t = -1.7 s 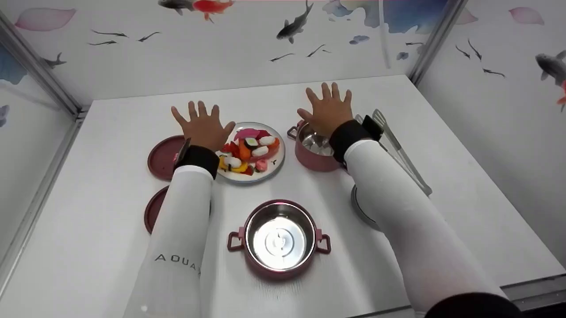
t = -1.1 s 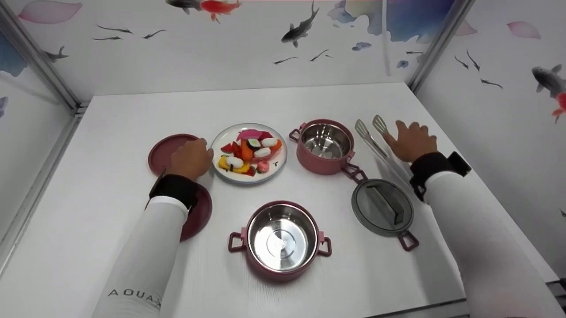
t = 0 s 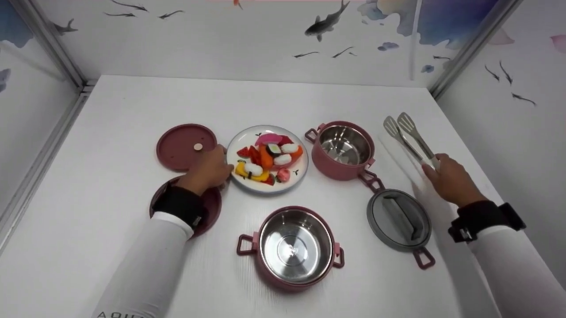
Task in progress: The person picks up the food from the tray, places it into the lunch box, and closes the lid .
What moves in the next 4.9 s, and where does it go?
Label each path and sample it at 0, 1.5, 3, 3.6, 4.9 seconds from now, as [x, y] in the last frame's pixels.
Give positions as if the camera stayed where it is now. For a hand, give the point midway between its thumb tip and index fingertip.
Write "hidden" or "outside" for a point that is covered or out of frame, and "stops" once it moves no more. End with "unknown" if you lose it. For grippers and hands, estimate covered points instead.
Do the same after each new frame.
metal tongs: [419, 150] [317, 153] [375, 155] [379, 157] [311, 167]
pink toy food slice: [268, 139] [266, 143] [340, 144] [342, 152] [342, 152]
right hand: [429, 163] [330, 165] [395, 175] [398, 175] [334, 182]

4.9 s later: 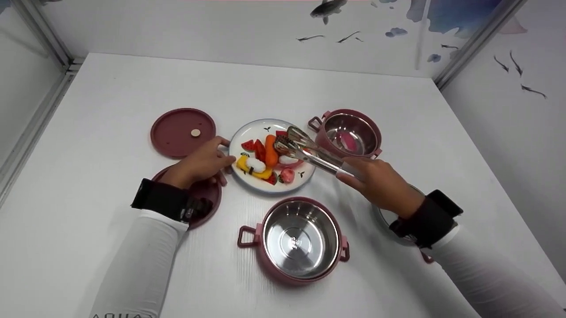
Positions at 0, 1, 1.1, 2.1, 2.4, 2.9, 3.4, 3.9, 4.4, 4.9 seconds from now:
metal tongs: [320, 155] [339, 148] [356, 145] [377, 148] [364, 148] [332, 153] [331, 155] [333, 156] [353, 146] [381, 156]
black sushi roll with green center: [281, 147] [303, 130] [319, 124] [335, 138] stops
orange salmon sushi: [298, 146] [298, 146] [298, 146] [298, 146] [298, 146] [298, 146] [298, 146] [297, 144] [316, 127] [345, 137]
right hand: [340, 173] [361, 167] [376, 164] [395, 166] [382, 167] [350, 170] [349, 173] [351, 175] [373, 168] [404, 177]

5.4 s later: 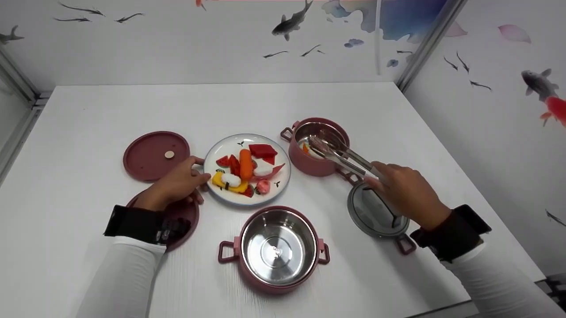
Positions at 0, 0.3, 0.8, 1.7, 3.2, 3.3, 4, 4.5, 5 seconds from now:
metal tongs: [348, 160] [345, 157] [314, 189] [303, 194] [337, 165] [348, 156] [366, 151] [348, 155] [308, 162]
small round pink toy food: [263, 186] [263, 186] [263, 186] [263, 186] [301, 146] [315, 136] [327, 143] stops
right hand: [370, 175] [369, 177] [340, 202] [325, 204] [359, 178] [368, 172] [384, 167] [370, 172] [328, 173]

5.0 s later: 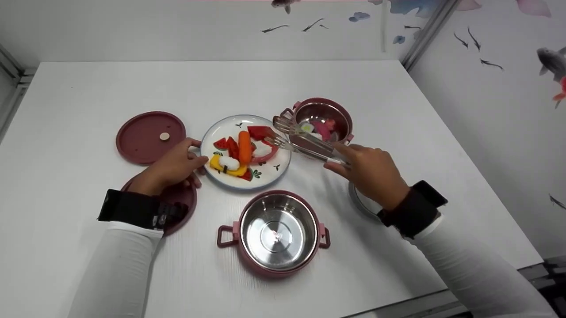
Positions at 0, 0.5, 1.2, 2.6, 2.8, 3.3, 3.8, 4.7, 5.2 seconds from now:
metal tongs: [310, 145] [294, 138] [290, 140] [334, 216] [331, 231] [326, 231] [327, 229] [304, 160] [297, 157]
dark red toy meat slice: [260, 133] [260, 133] [261, 134] [278, 204] [278, 223] [276, 227] [274, 232] stops
right hand: [330, 157] [315, 149] [312, 154] [363, 225] [362, 236] [355, 236] [355, 233] [328, 168] [321, 164]

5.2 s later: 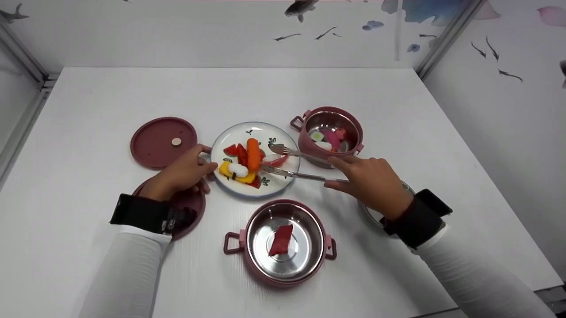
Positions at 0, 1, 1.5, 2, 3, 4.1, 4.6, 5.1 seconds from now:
metal tongs: [306, 166] [307, 169] [307, 172] [326, 197] [323, 221] [288, 165] [285, 164] [298, 168]
pink shrimp sushi: [274, 161] [275, 162] [275, 165] [284, 186] [275, 224] stops
right hand: [330, 174] [330, 178] [331, 183] [359, 209] [353, 226] [311, 178] [308, 175] [321, 181]

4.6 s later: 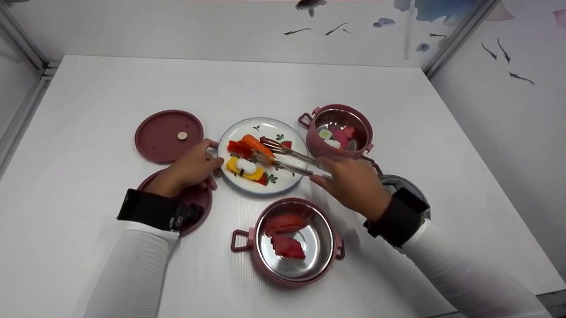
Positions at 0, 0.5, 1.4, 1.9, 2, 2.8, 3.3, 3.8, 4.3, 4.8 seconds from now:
metal tongs: [294, 162] [307, 166] [353, 233] [353, 252] [353, 252] [323, 196] [289, 172] [284, 173] [284, 173] [307, 175]
orange toy sausage: [258, 148] [271, 152] [299, 219] [293, 252] [294, 252] [296, 257] stops
yellow egg sushi: [246, 169] [246, 169] [246, 169] [246, 169] [246, 169] [246, 169] [246, 169] [246, 169] [246, 168] [256, 162]
right hand: [317, 174] [331, 180] [386, 243] [376, 255] [376, 255] [352, 204] [315, 180] [310, 182] [311, 181] [335, 187]

